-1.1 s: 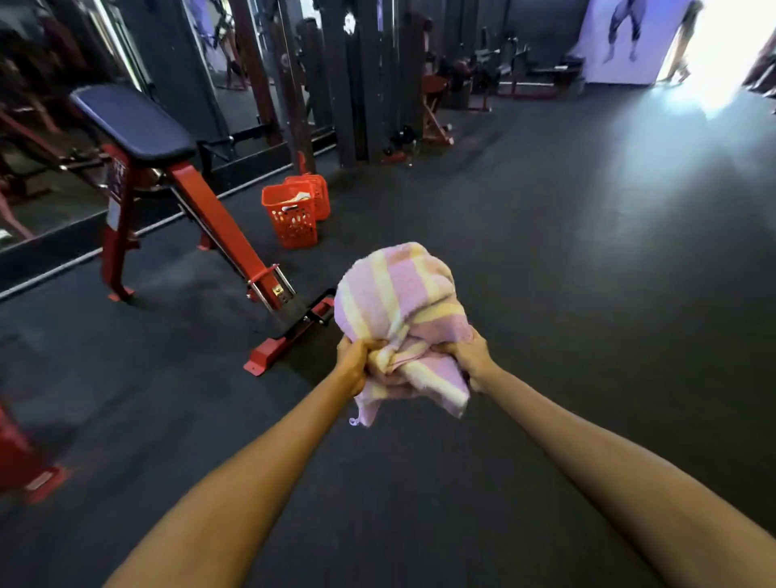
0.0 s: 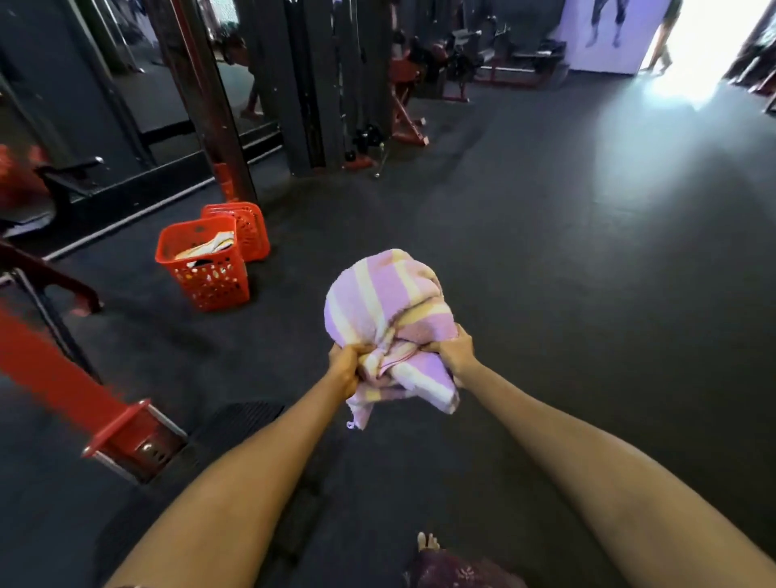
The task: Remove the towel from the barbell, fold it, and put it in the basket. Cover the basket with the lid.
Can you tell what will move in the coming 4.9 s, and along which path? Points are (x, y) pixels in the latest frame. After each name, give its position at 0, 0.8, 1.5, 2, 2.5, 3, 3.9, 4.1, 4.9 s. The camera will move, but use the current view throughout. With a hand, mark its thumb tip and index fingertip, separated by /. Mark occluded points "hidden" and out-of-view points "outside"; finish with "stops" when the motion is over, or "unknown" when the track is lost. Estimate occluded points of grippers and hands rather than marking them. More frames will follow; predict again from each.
purple and white striped towel: (389, 330) (310, 205) (254, 174) (212, 184) (194, 202) (195, 229) (209, 269) (211, 276) (201, 258)
left hand: (373, 354)/(368, 339) (306, 207)/(300, 207) (259, 169)/(255, 177) (217, 175)/(214, 185) (194, 183)/(191, 198) (192, 203)/(191, 219) (214, 248)/(188, 255) (211, 258)/(191, 265) (211, 228)/(196, 234)
right hand: (421, 336)/(433, 326) (329, 191)/(336, 191) (269, 152)/(269, 153) (226, 155)/(222, 153) (202, 171)/(196, 170) (199, 200)/(197, 206) (206, 250)/(189, 250) (208, 255)/(191, 257) (210, 225)/(202, 229)

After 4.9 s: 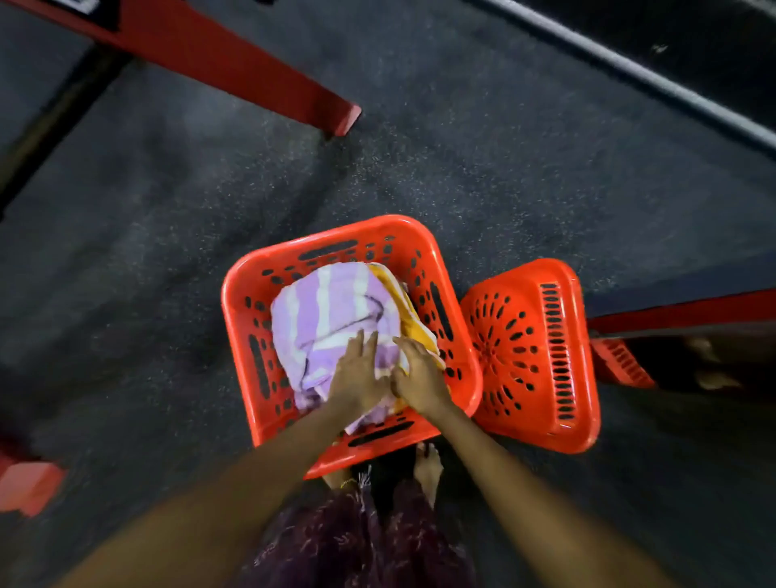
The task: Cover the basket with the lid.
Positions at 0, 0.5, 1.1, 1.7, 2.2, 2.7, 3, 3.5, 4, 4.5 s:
red perforated plastic basket lid: (521, 355) (519, 344) (509, 344) (545, 314) (506, 236) (344, 310) (334, 332) (339, 319) (338, 320) (359, 330)
left hand: (387, 374)/(370, 328) (539, 391)/(536, 344) (536, 388)/(517, 345) (553, 359)/(506, 315) (460, 306)/(411, 295) (288, 341)/(229, 333) (292, 358)/(234, 344) (314, 338)/(261, 321) (318, 343)/(263, 321) (356, 376)/(300, 335)
right hand: (397, 367)/(394, 335) (559, 381)/(562, 359) (555, 380)/(556, 374) (626, 357)/(629, 343) (775, 286)/outside (459, 319)/(447, 301) (423, 331)/(427, 320) (437, 307)/(442, 320) (443, 307)/(450, 310) (463, 337)/(466, 334)

